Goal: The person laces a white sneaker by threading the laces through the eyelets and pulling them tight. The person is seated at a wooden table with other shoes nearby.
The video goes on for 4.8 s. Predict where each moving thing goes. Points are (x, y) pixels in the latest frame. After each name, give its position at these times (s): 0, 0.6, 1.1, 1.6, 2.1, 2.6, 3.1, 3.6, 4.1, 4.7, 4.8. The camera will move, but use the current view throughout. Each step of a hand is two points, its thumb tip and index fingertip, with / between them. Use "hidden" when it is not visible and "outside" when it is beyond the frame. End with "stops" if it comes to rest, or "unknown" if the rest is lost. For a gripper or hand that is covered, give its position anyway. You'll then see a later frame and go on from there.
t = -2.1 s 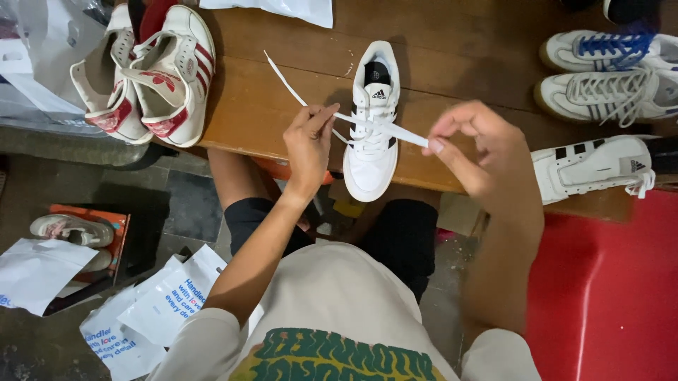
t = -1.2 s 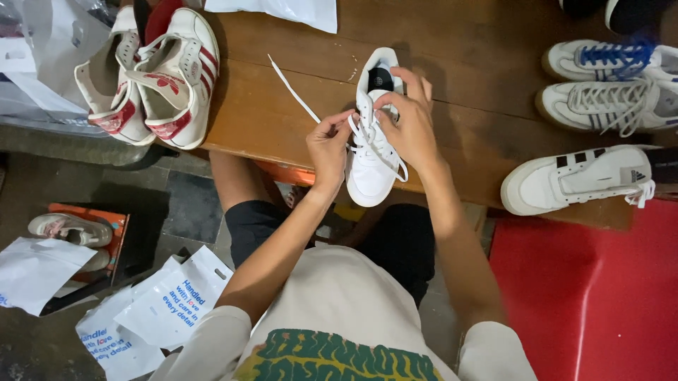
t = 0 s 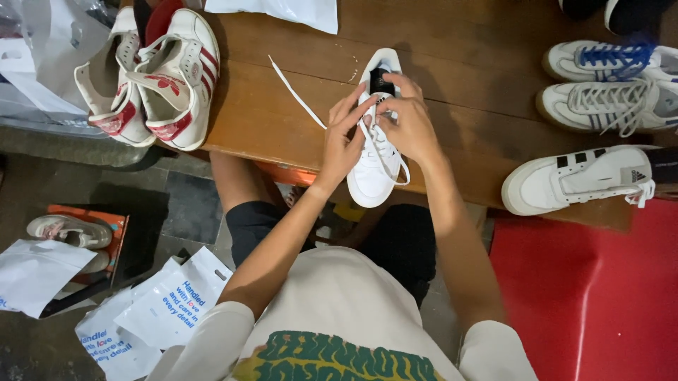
white shoelace: (373, 140) (372, 129) (402, 117) (403, 124) (384, 127) (383, 124) (382, 124) (382, 124) (380, 127) (375, 132) (375, 132)
left hand: (370, 116)/(377, 96) (362, 115)/(377, 100) (364, 115)/(377, 99) (382, 98)/(385, 90) (397, 96)/(395, 107) (394, 96)/(397, 106) (387, 99)/(388, 102) (377, 92)/(376, 98) (381, 93)/(377, 96) (350, 119)/(356, 97) (351, 120)/(356, 99)
right hand: (380, 117)/(378, 115) (424, 99)/(425, 105) (616, 96)/(610, 99) (573, 105)/(575, 94) (387, 123)/(393, 116) (417, 110)/(416, 114) (413, 107)/(408, 103) (412, 107)/(410, 113) (410, 117)/(409, 120) (408, 127)/(405, 126) (410, 127)/(406, 127)

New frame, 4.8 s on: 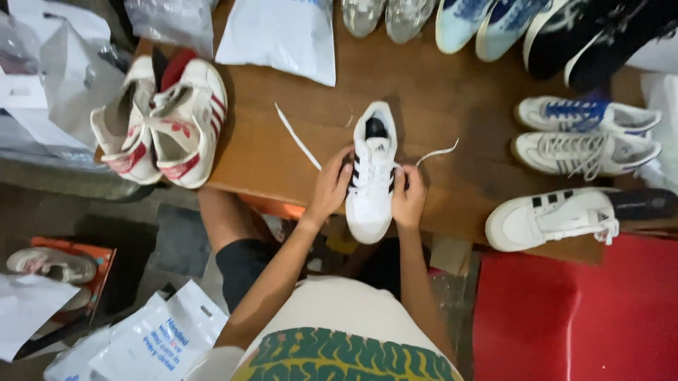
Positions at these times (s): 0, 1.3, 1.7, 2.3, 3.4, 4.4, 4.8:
white shoelace: (372, 174) (350, 157) (354, 175) (354, 175) (373, 173) (378, 160) (375, 164)
left hand: (348, 160)/(352, 141) (334, 145)/(342, 153) unknown
right hand: (401, 166)/(397, 165) (368, 83)/(364, 72) unknown

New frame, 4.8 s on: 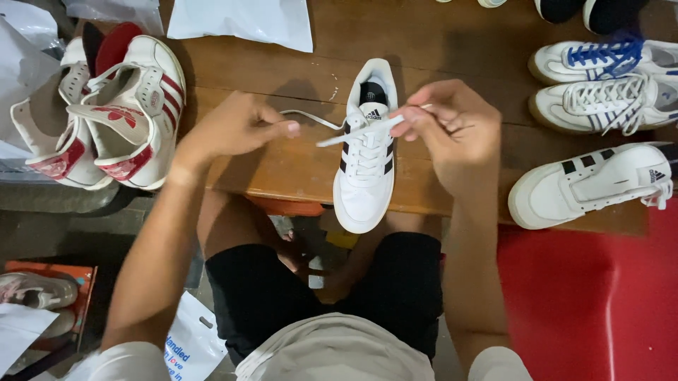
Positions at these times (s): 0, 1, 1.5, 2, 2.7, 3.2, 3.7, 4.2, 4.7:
white shoelace: (369, 132) (358, 143) (359, 141) (361, 143) (361, 142) (363, 141) stops
left hand: (299, 130)/(298, 135) (351, 138)/(355, 140) (360, 140)/(362, 137) (362, 143)/(360, 151) (365, 140)/(366, 146) (368, 141)/(373, 143) stops
right hand: (407, 108)/(408, 107) (369, 121)/(369, 104) (363, 122)/(364, 109) (368, 124)/(363, 106) (367, 123)/(366, 104) (388, 113)/(393, 103) (380, 155)/(380, 146) (376, 151)/(377, 148) (378, 149)/(378, 148)

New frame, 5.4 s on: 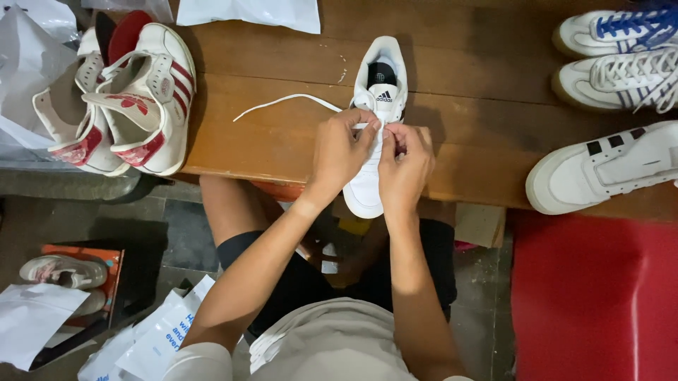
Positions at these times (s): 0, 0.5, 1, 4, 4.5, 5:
white shoelace: (373, 127) (377, 126) (374, 130) hidden (432, 97) (372, 124)
left hand: (375, 123)/(376, 124) (378, 122)/(379, 125) (361, 125)/(366, 123) (436, 71)/(445, 80) (430, 75)/(436, 112) (321, 120)/(329, 143)

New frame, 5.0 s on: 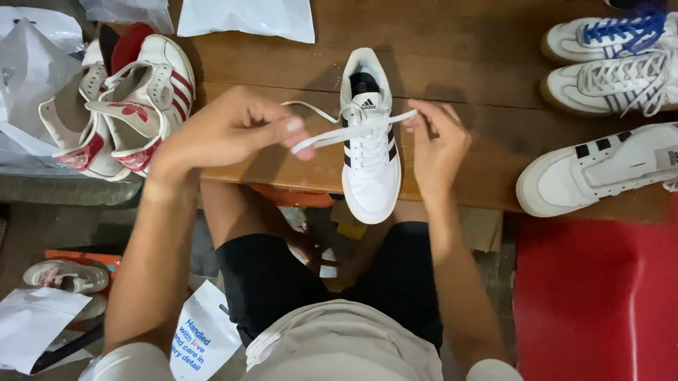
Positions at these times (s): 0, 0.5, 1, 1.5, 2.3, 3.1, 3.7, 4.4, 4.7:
white shoelace: (358, 131) (368, 144) (364, 146) (372, 143) (336, 116) (305, 116) (304, 117) (292, 109) (290, 110)
left hand: (304, 127)/(314, 149) (370, 113)/(373, 112) (376, 123)/(384, 122) (371, 108)/(371, 119) (182, 79)/(175, 74) (67, 87)/(63, 82) (86, 92)/(79, 93) (54, 68)/(64, 67) (50, 70)/(60, 68)
right hand: (415, 113)/(411, 103) (400, 122)/(400, 114) (389, 121)/(390, 120) (390, 126)/(386, 126) (403, 125)/(404, 125) (389, 132)/(382, 121) (388, 129)/(378, 120) stops

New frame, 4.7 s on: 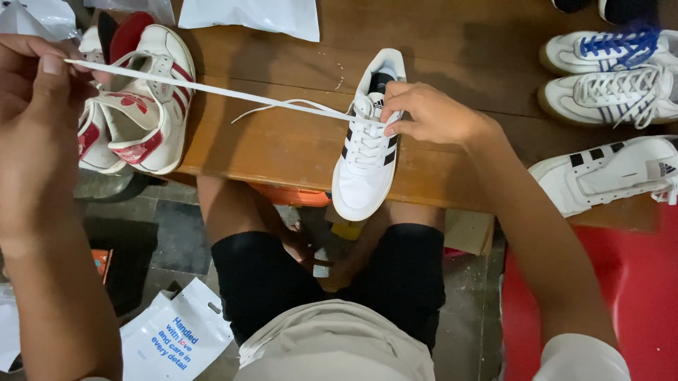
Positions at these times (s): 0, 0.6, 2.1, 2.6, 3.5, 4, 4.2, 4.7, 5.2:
white shoelace: (297, 108) (291, 117) (359, 113) (370, 124) (374, 131) (368, 135) stops
left hand: (52, 56)/(63, 55) (53, 66)/(72, 75) (339, 108)/(345, 106) (317, 119)/(337, 98) (340, 107)/(341, 102) (348, 106)/(347, 101) (351, 103)/(349, 98) (359, 108)/(360, 102) (365, 109)/(379, 94)
right hand: (386, 133)/(382, 126) (356, 120)/(345, 123) (373, 97)/(374, 77) (427, 142)/(429, 129) (432, 173)/(428, 148) (419, 146)/(417, 129) (383, 118)/(379, 111) (373, 117)/(371, 110) (376, 114)/(375, 110)

